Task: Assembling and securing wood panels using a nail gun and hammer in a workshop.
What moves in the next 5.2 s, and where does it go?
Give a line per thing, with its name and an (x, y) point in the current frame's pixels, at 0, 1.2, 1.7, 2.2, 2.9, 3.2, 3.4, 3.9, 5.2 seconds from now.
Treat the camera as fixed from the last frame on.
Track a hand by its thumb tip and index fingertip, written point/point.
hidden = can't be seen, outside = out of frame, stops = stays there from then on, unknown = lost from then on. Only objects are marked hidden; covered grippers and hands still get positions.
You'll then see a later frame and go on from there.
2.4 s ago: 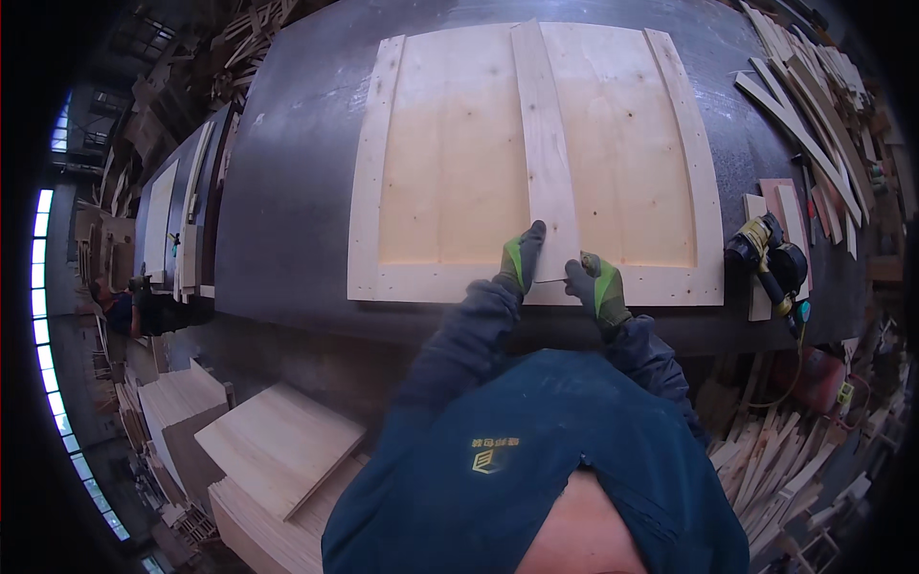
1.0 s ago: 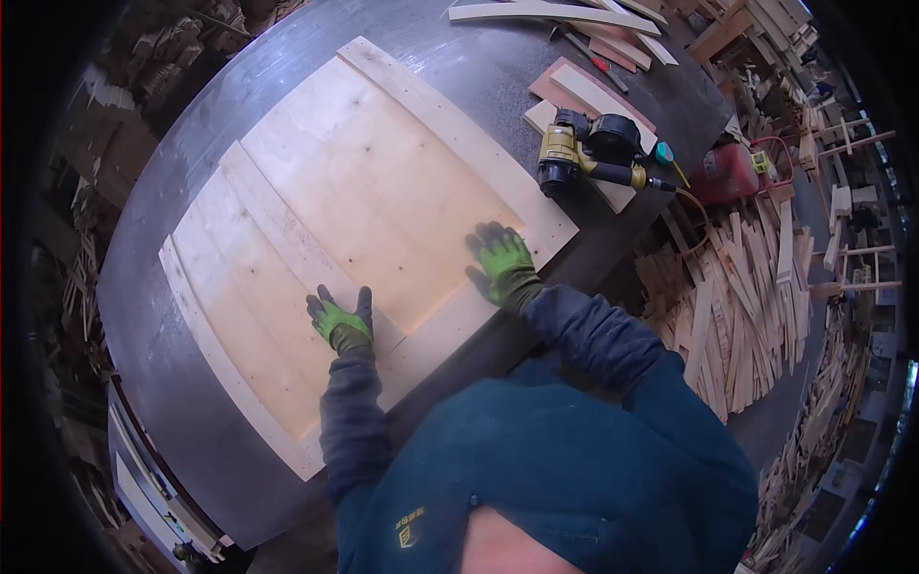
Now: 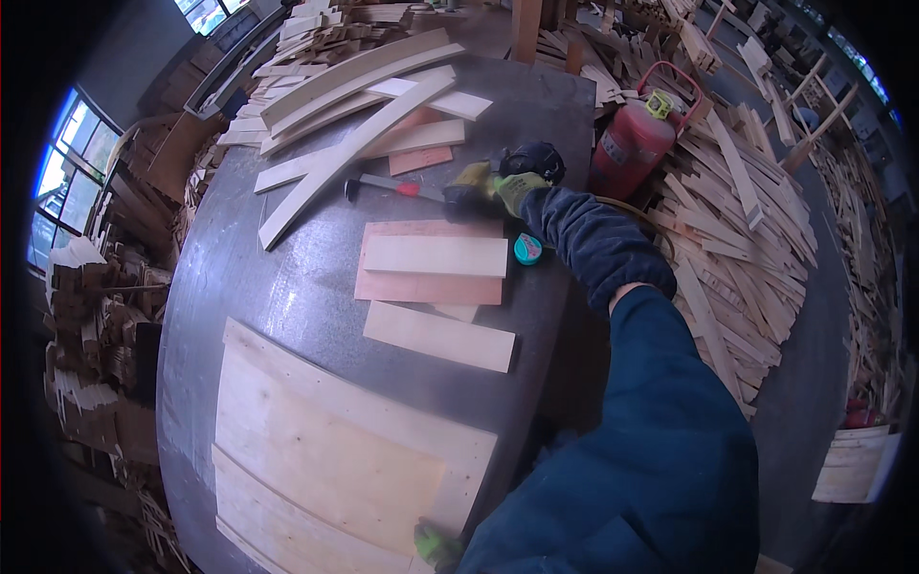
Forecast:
long wooden slat: (294, 524) (294, 524) (294, 524) (294, 524) (294, 524) (294, 524) (294, 524) (273, 495) (294, 493)
yellow and black nail gun: (503, 184) (566, 203) stops
short wooden board: (435, 255) (469, 338) (469, 493) (455, 516) (338, 463) (257, 429) (246, 415) (240, 405) (254, 367)
short wooden board: (438, 336) (465, 353) (471, 493) (457, 513) (431, 503) stops
left hand: (459, 519)/(416, 509) (475, 535)/(440, 532) (445, 528)/(410, 539) (418, 523)/(383, 529) (411, 527)/(380, 531) (414, 531)/(382, 535) (416, 533)/(387, 537) (309, 482)/(274, 479) (268, 361)/(247, 351)
right hand: (518, 196)/(513, 184) (518, 364)/(523, 312) (528, 478)/(514, 444) (516, 504)/(502, 472) (409, 441)/(372, 409) (299, 388)/(270, 376) (281, 375)/(261, 372) (326, 359)/(317, 327) (324, 361)/(315, 326)

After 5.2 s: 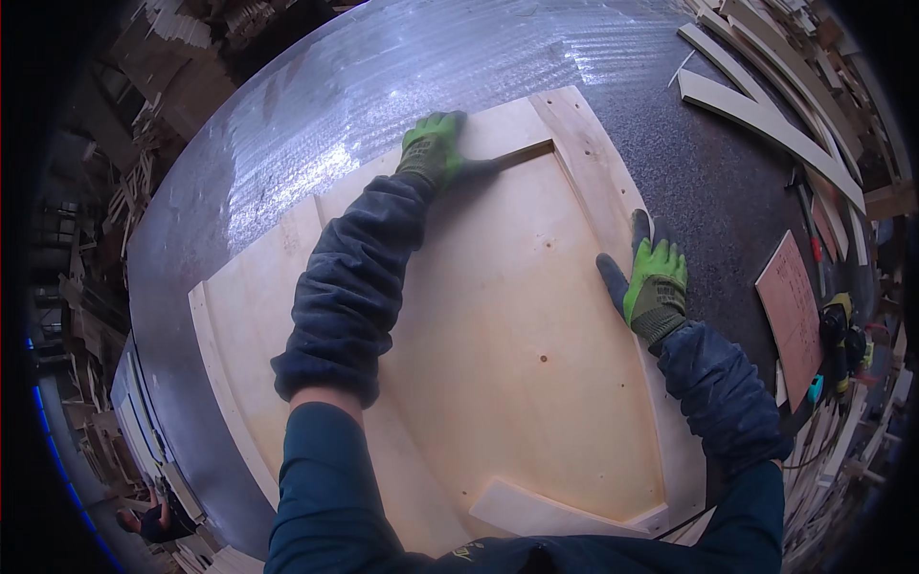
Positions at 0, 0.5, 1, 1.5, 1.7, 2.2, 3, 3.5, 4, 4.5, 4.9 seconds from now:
long wooden slat: (359, 387) (389, 424) (397, 406) (411, 396) (413, 394) (421, 406) (427, 381) stops
short wooden board: (459, 146) (446, 181) stops
short wooden board: (560, 517) (560, 517) (550, 514) (550, 504) (549, 503) (556, 513) (352, 382) (266, 290) (250, 292) (254, 308) (271, 276)
left hand: (504, 163)/(464, 113) (411, 341)/(339, 295) (441, 436)/(376, 404) (447, 430)/(386, 400) (450, 430)/(389, 399) (459, 448)/(403, 413) (472, 454)/(421, 417) (466, 453)/(422, 416) (460, 446)/(414, 412) (327, 314)/(268, 279) (327, 272)/(295, 221)
right hand: (611, 260)/(650, 211) (604, 286)/(637, 238) (540, 534)/(568, 500) (551, 521)/(575, 492) (550, 521)/(574, 492) (556, 528)/(581, 500) (396, 405)/(352, 359) (281, 301)/(260, 275) (309, 336)/(297, 291) (358, 322)/(361, 273) (360, 325)/(360, 275)

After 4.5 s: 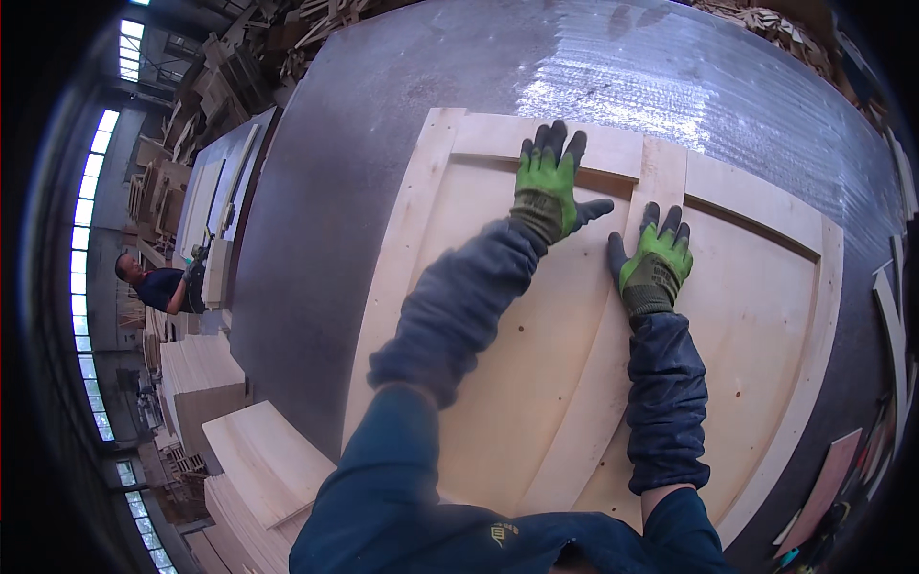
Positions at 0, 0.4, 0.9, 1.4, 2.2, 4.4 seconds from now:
short wooden board: (546, 146) (563, 131) (612, 116) (631, 115) (496, 508) outside
left hand: (616, 211)/(591, 137) (627, 178)/(616, 113) (616, 158)/(612, 99) (601, 143)/(609, 97) (502, 389)/(552, 372) outside
right hand: (626, 239)/(664, 205) (628, 242)/(667, 206) (626, 230)/(663, 195) (624, 226)/(663, 192) (587, 479)/(608, 429) (474, 545)/(471, 537)

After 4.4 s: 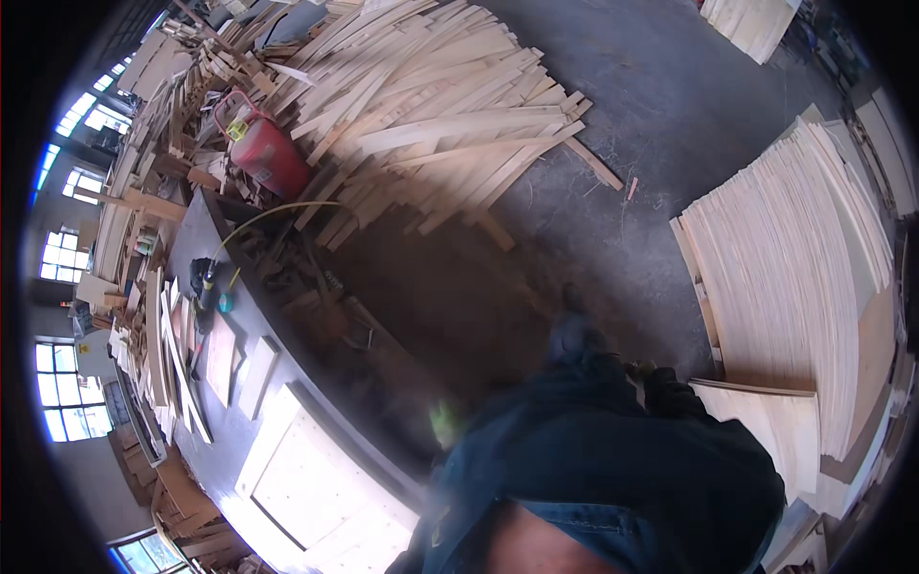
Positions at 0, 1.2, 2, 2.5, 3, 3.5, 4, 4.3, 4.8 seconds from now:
left hand: (457, 393)/(427, 383) (597, 70)/(578, 68) (616, 20)/(605, 23) outside outside outside outside outside outside
right hand: (623, 360)/(629, 361) (685, 101)/(688, 109) outside/(688, 3) outside outside outside outside outside outside

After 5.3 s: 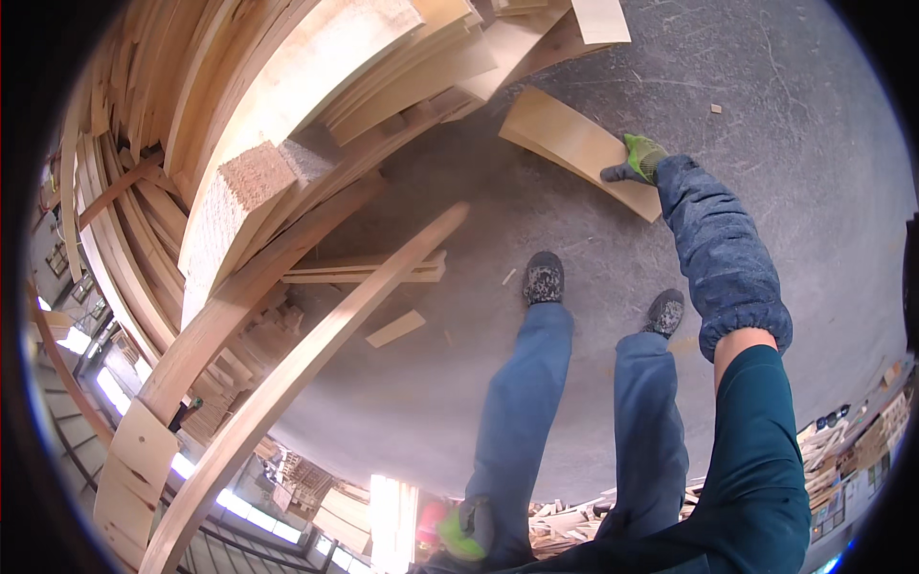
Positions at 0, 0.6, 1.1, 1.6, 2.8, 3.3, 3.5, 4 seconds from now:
stack of short wooden boards: (582, 151) (537, 194) (561, 498) outside (304, 539) (245, 482) (233, 468) (197, 427)
left hand: (482, 507)/(486, 497) (490, 503)/(490, 496) (545, 503)/(535, 492) outside (320, 526)/(316, 510) (249, 477)/(252, 465) (238, 469)/(239, 458) (205, 428)/(205, 420)
right hand: (608, 174)/(625, 143) (568, 230)/(600, 190) (637, 465)/(637, 444) outside (305, 540)/(305, 527) (248, 484)/(250, 473) (237, 465)/(238, 455) (200, 425)/(201, 417)

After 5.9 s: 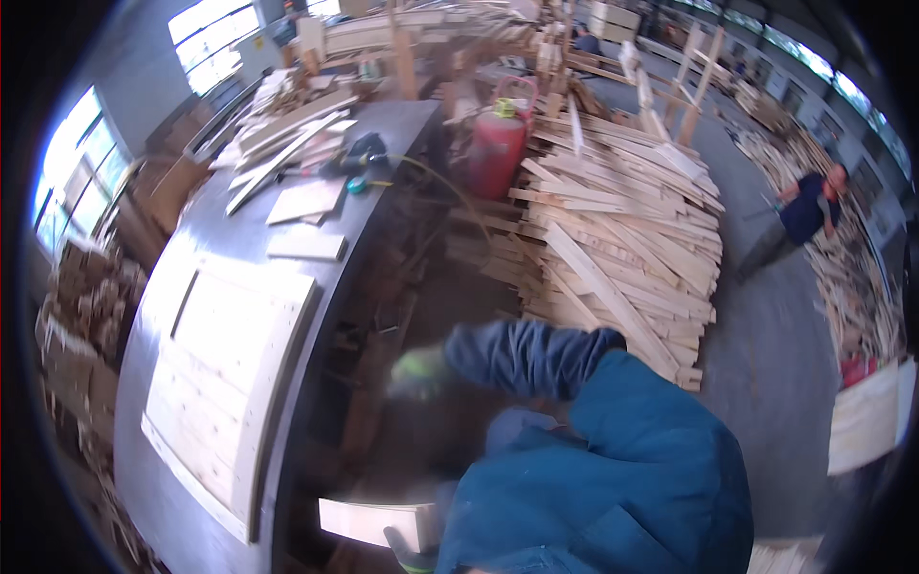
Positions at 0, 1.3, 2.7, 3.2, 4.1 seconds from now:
stack of short wooden boards: (381, 522) (251, 240) (289, 232) stops
short wooden board: hidden hidden (212, 398) (187, 398) (168, 387)
left hand: (381, 513)/(379, 508) (307, 419)/(282, 425) (203, 409)/(219, 403) (228, 448)/(218, 451) (239, 456)/(225, 456)
right hand: (399, 388)/(405, 389) (257, 232)/(263, 240) (225, 372)/(227, 402) (191, 386)/(202, 378) (190, 385)/(179, 375)

